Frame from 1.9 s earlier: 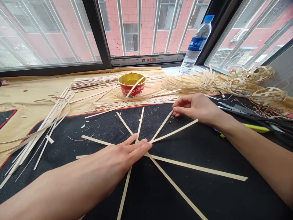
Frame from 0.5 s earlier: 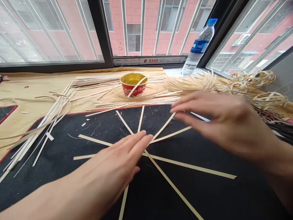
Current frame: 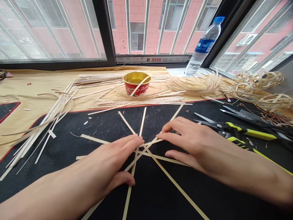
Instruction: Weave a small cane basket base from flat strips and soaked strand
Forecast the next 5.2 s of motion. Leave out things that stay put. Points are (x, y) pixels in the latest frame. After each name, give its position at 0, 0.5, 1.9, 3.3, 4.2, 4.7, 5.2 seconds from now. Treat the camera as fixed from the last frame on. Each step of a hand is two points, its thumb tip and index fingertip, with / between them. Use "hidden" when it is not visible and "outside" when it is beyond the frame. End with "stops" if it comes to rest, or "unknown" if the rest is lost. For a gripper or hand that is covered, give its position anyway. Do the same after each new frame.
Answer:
flat pale cane strip: (152, 156) (152, 156) (143, 145) (144, 147) stops
flat pale cane strip: (147, 144) (152, 143) (134, 147) stops
left hand: (131, 176)/(143, 142) (126, 165)/(151, 150) (125, 130)/(130, 136) (123, 123)/(118, 132) unknown
right hand: (169, 152)/(159, 145) (166, 149)/(158, 147) (147, 164)/(130, 152) (144, 172)/(130, 153) (145, 172)/(130, 153) stops

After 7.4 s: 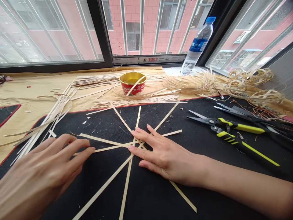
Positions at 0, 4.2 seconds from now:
flat pale cane strip: (131, 161) (133, 151)
right hand: (140, 163)/(128, 149) (143, 144)/(134, 124)

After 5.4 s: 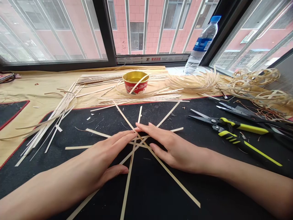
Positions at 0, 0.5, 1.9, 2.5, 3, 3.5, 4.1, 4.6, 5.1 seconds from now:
flat pale cane strip: (143, 137) (143, 137) (143, 137) (143, 137) (143, 137) (143, 137) (143, 137) (128, 141) (129, 140)
flat pale cane strip: (141, 145) (141, 145) (156, 149) (156, 150) (157, 150) (143, 146) stops
left hand: (125, 169)/(136, 136) (124, 162)/(139, 144) (132, 161)/(151, 152) (135, 165)/(153, 151) (130, 167)/(152, 151) (131, 166)/(153, 149) (105, 160)/(114, 158) (94, 159)/(106, 151) (89, 159)/(103, 155)
right hand: (152, 144)/(135, 127) (152, 146)/(134, 127) (183, 160)/(185, 160) (185, 162)/(190, 162) (199, 162)/(199, 164) unknown

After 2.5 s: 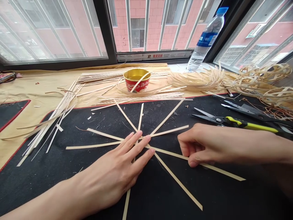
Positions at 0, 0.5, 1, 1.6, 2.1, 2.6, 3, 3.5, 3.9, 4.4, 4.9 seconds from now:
flat pale cane strip: (155, 135) (155, 135) (155, 135) (155, 135) (130, 141) (131, 140) (131, 140) (150, 138) (149, 137) (147, 137) (147, 138)
flat pale cane strip: (158, 150) (159, 150) (145, 146) (145, 146) (145, 146) (145, 146) (145, 146) (145, 146) (145, 146) (157, 149) (158, 150)
left hand: (137, 166)/(155, 151) (132, 168)/(154, 152) (133, 167)/(155, 150) (106, 161)/(115, 159) (95, 160)/(106, 152) (90, 160)/(104, 155) (92, 160)/(106, 153) (142, 151)/(147, 131) (140, 157)/(148, 141) (134, 147)/(139, 139) (130, 141)/(141, 128)
right hand: (189, 163)/(195, 163) (203, 164)/(203, 165) unknown

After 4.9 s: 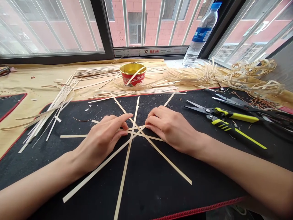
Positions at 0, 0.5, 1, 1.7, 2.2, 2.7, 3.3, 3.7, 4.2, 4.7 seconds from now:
flat pale cane strip: (141, 127) (141, 128) (140, 128) (129, 130) stops
flat pale cane strip: (151, 137) (151, 137) (151, 138) (128, 131) stops
left hand: (124, 129)/(134, 116) (126, 127)/(131, 113) (128, 130)/(130, 120) (132, 142)/(139, 135) (128, 141)/(143, 133) (126, 142)/(149, 134) (126, 143)/(148, 136) (130, 140)/(134, 124) (127, 110)/(129, 100) (147, 103)/(144, 98)
right hand: (149, 124)/(149, 127) (148, 124)/(148, 127) (148, 126)/(148, 129) (151, 138)/(146, 139) (151, 136)/(146, 140) (155, 140)/(152, 141) (157, 139)/(149, 140) (143, 139)/(136, 139) (140, 142)/(136, 141) (140, 141)/(135, 139)

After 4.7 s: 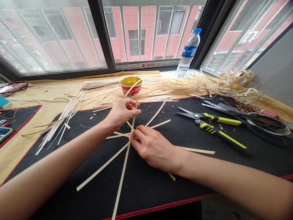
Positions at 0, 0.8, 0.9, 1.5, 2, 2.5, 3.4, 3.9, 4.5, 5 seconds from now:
left hand: (142, 111)/(140, 107) (133, 108)/(124, 101) (133, 106)/(124, 100) (140, 118)/(135, 118) (138, 114)/(131, 110) (136, 114)/(133, 110) (130, 112)/(131, 114) (133, 112)/(134, 111) (132, 111)/(129, 109) (124, 112)/(120, 97)

